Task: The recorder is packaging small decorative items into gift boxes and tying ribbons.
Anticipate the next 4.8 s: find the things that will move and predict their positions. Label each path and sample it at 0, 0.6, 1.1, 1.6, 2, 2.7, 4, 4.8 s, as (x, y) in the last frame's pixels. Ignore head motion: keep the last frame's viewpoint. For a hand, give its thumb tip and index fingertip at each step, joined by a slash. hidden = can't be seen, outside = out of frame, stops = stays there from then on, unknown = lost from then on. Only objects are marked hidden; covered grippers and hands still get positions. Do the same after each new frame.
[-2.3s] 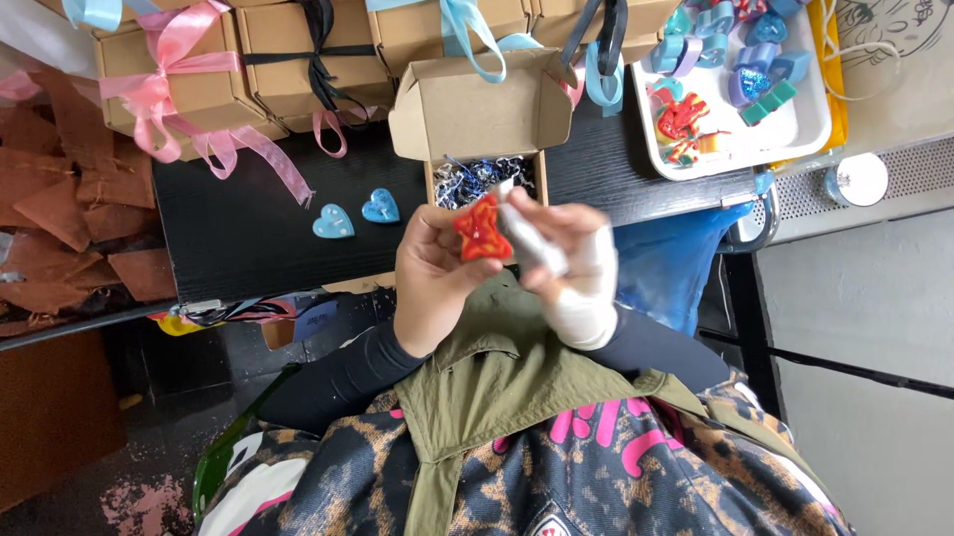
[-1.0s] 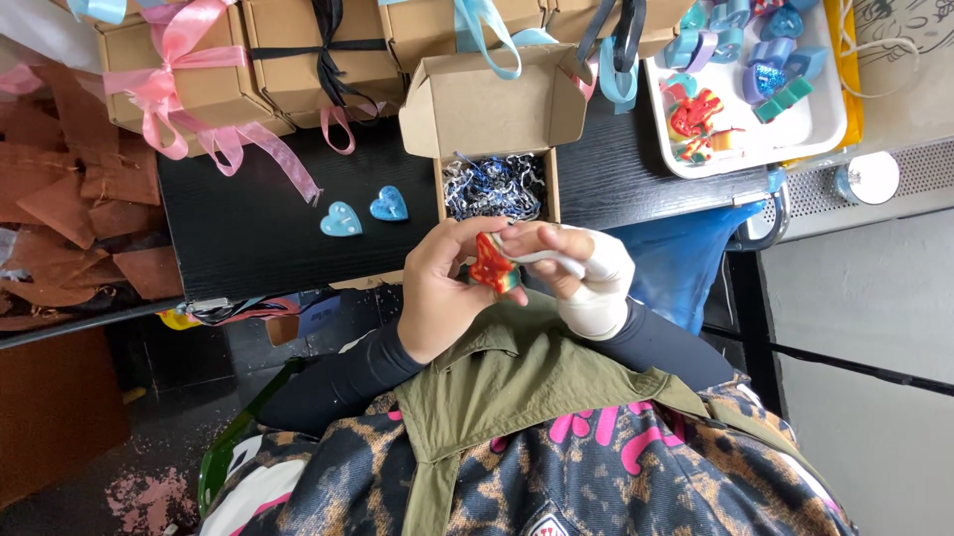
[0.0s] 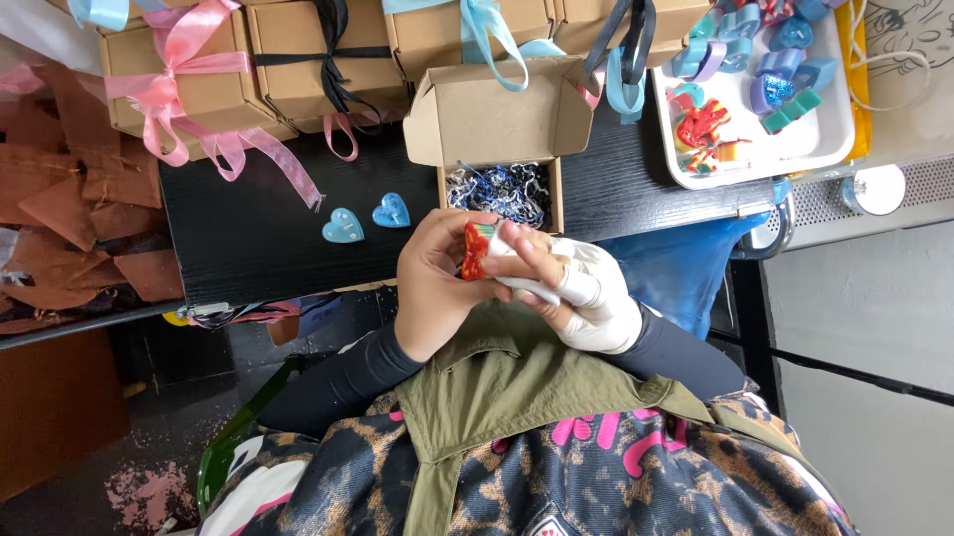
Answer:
red butterfly-shaped ornament: (479, 252) (501, 265) (496, 261) (491, 245) (478, 259) (285, 240) (319, 230) (319, 230)
white wiping cloth: (519, 271) (586, 270) (560, 248) (540, 274) (787, 116) (763, 108) stops
left hand: (518, 293)/(491, 219) (530, 316)/(513, 242) (532, 329)/(485, 234) (534, 300)/(476, 231) (503, 293)/(479, 220) (299, 262)/(238, 204) (108, 125)/(62, 84) (171, 195)/(163, 179)
right hand: (524, 291)/(519, 245) (574, 286)/(602, 242) (550, 244)/(582, 224) (509, 260)/(539, 266) (758, 100)/(804, 118) (594, 164)/(609, 149) (631, 146)/(627, 155) (624, 147)/(621, 156)

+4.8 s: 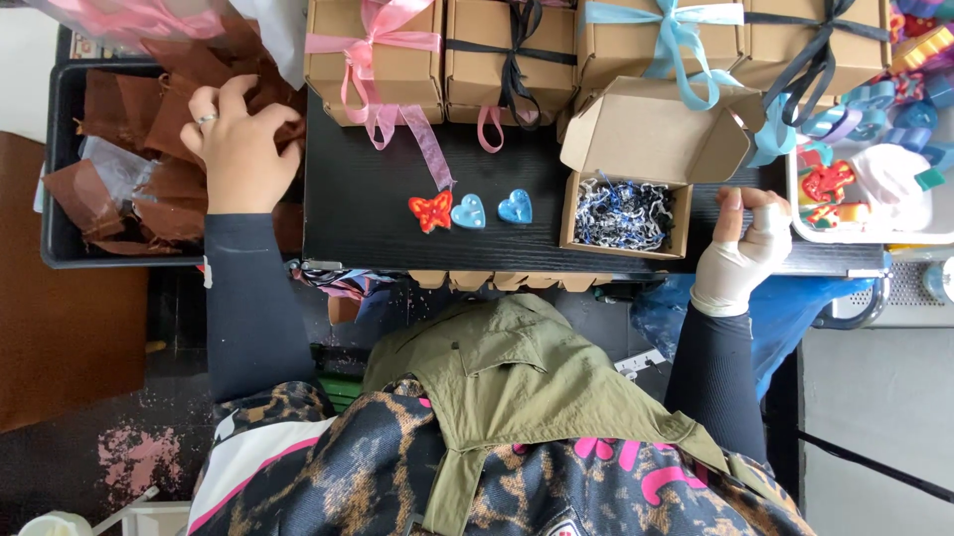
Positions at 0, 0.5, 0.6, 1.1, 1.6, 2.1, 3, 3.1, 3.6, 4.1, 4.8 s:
blue heart ornament: (514, 207) (514, 207) (514, 207) (514, 207) (514, 207) (514, 207) (514, 207) (514, 207) (528, 231) (541, 254) (541, 265)
brown organza pouch: hidden hidden hidden hidden (422, 207) (496, 314) (500, 343) (502, 329) (461, 278) (482, 268) (527, 274)
left hand: (293, 147)/(292, 131) (153, 94)/(145, 95) (157, 87)/(159, 76) (269, 98)/(266, 97) (391, 207)/(380, 228) (505, 290)/(489, 318) (513, 381)/(530, 364) (519, 371)/(545, 345) (478, 300)/(476, 276) (486, 281)/(474, 251) (549, 297)/(537, 256)
right hand: (734, 191)/(728, 198) (741, 191)/(734, 197) (742, 190)/(735, 195) (741, 191)/(730, 197) (710, 229)/(709, 234) (507, 328)/(520, 283) (546, 336)/(564, 316) (530, 300)/(539, 268) (519, 221)/(498, 180) (533, 285)/(536, 232) (538, 314)/(553, 258)

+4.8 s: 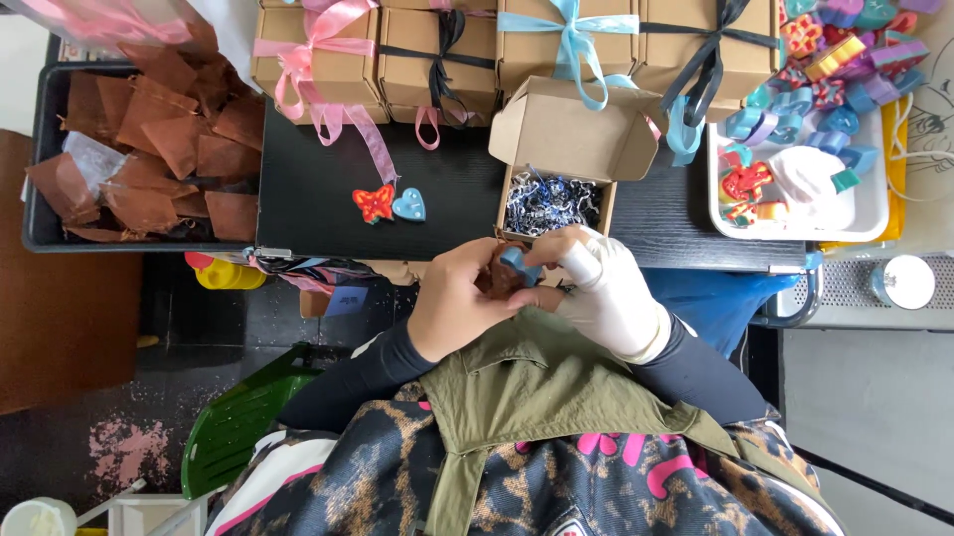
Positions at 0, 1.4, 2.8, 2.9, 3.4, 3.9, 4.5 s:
blue heart ornament: (517, 265) (535, 288) hidden hidden hidden (536, 184) (547, 181)
light blue heart ornament: (408, 205) (408, 205) (408, 205) (408, 205) (408, 205) (424, 199) (550, 274)
brown organza pouch: (504, 274) (537, 289) (551, 187) (551, 184) (551, 180) (544, 183) (555, 178)
left hand: (527, 296)/(514, 256) (501, 230)/(540, 239) (528, 251)/(528, 246) (529, 250)/(527, 244) (452, 231)/(431, 176) (444, 219)/(421, 185) (555, 311)/(562, 246)
right hand: (515, 313)/(527, 257) (646, 325)/(654, 317) (540, 195)/(558, 180) (539, 195)/(565, 179) (570, 215)/(538, 183) (542, 209)/(554, 188) (563, 280)/(531, 223)

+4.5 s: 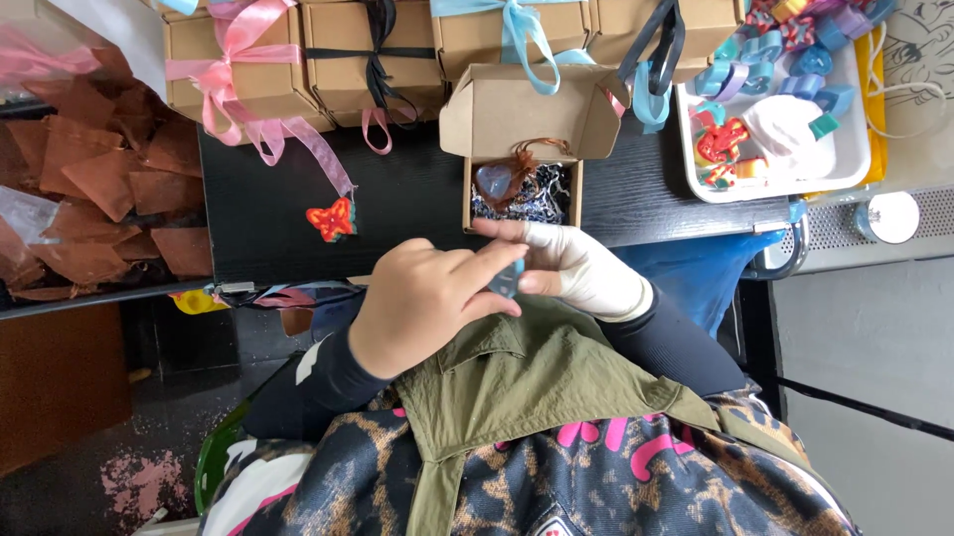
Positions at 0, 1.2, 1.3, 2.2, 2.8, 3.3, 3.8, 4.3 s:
light blue heart ornament: (505, 278) (528, 277) (541, 272) (516, 259) (486, 227) (495, 231) (503, 274) (478, 284)
brown organza pouch: hidden (457, 236) (479, 257) (481, 258) (485, 265) (486, 268) (500, 265) (485, 276)
left hand: (516, 315)/(514, 247) (479, 240)/(451, 168) (488, 253)/(483, 195) (468, 234)/(480, 231) (460, 230)/(497, 211) (460, 228)/(508, 221) (481, 245)/(505, 247) (469, 227)/(493, 234)
right hand: (521, 281)/(484, 222) (531, 311)/(511, 253) (544, 308)/(523, 251) (503, 298)/(540, 228) (502, 293)/(510, 231) (495, 275)/(524, 236) (530, 259)/(552, 238) (515, 293)/(532, 266)

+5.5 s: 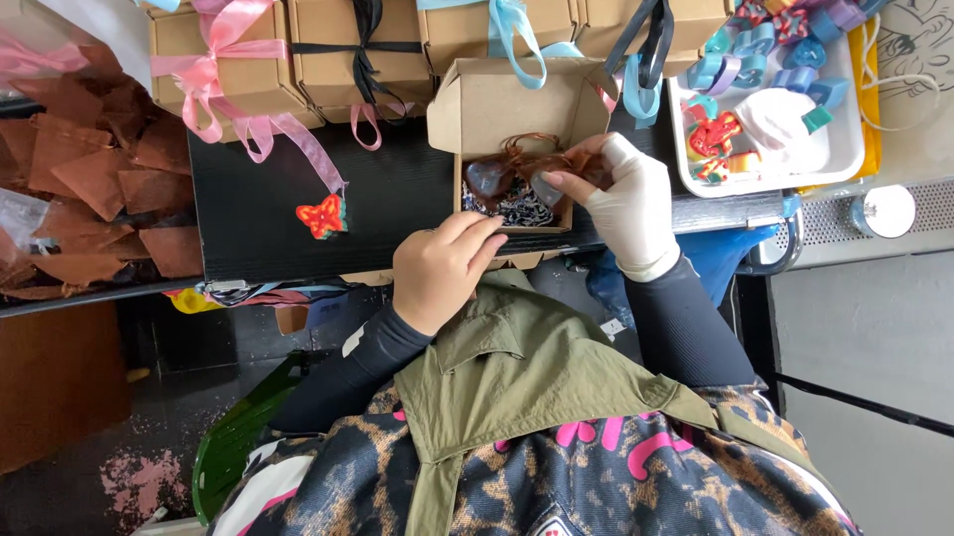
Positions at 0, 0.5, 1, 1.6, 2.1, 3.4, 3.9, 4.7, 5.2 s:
red butterfly-shaped ornament: (320, 216) (320, 216) (320, 216) (416, 234) (510, 264) (514, 316) (481, 303) (482, 291) (480, 312)
brown organza pouch: hidden hidden (343, 306) (343, 306) hidden (448, 204) (459, 206) (458, 243) (466, 252)
left hand: (500, 240)/(497, 224) (494, 243)/(500, 231) (354, 247)/(282, 194) (432, 261)/(399, 215) (513, 296)/(494, 240) (436, 200)/(427, 208) (439, 200)/(439, 206) (467, 226)/(442, 254) (440, 222)/(442, 251)
right hand: (550, 177)/(571, 160) (539, 175)/(567, 160) (566, 188)/(604, 158) (509, 256)/(523, 212) (519, 298)/(514, 222) (524, 342)/(508, 294) (496, 325)/(480, 289) (499, 310)/(483, 272) (494, 341)/(478, 293)

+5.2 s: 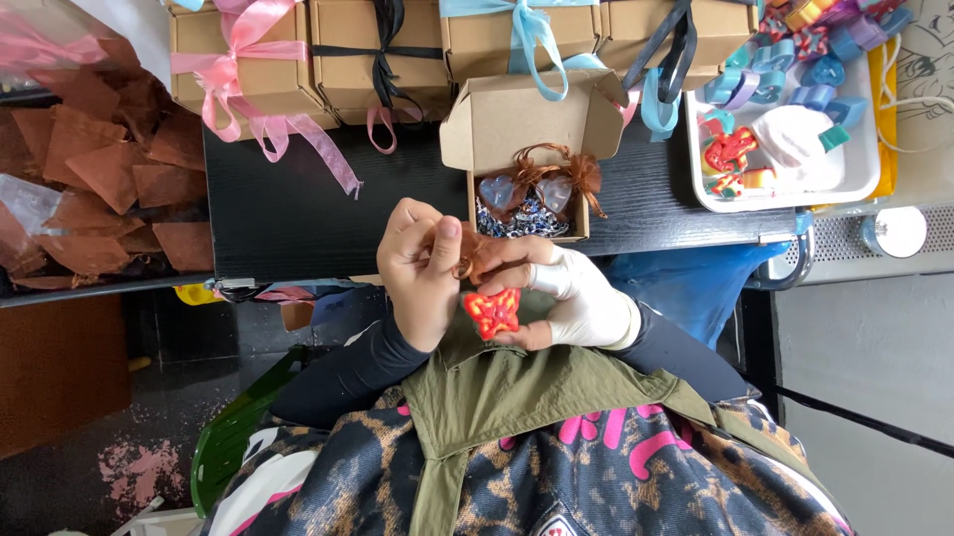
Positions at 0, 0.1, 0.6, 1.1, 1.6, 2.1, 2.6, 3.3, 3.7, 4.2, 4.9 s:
red butterfly-shaped ornament: (490, 311) (501, 304) (542, 339) (550, 342) (553, 294) (531, 284) (512, 266) (513, 279) (492, 289) (473, 290) (528, 227)
brown organza pouch: (474, 252) (477, 249) (473, 321) (492, 314) (490, 290) (498, 278) (499, 268) (524, 276) (503, 274) (480, 284) (533, 227)
left hand: (451, 220)/(451, 250) (448, 221)/(440, 249) (477, 307)/(501, 298) (496, 370)/(529, 244) (498, 323)/(499, 265) (507, 304)/(505, 247) (535, 305)/(513, 259) (518, 317)/(544, 230) (484, 236)/(520, 246) (449, 206)/(478, 210) (544, 255)/(551, 186)
right hand: (501, 341)/(487, 293) (509, 332)/(498, 285) (563, 370)/(530, 327) (573, 373)/(542, 327) (555, 342)/(552, 273) (543, 324)/(529, 255) (527, 308)/(536, 250) (549, 302)/(570, 277) (538, 288)/(549, 274) (562, 343)/(588, 318) (561, 222)/(569, 210)

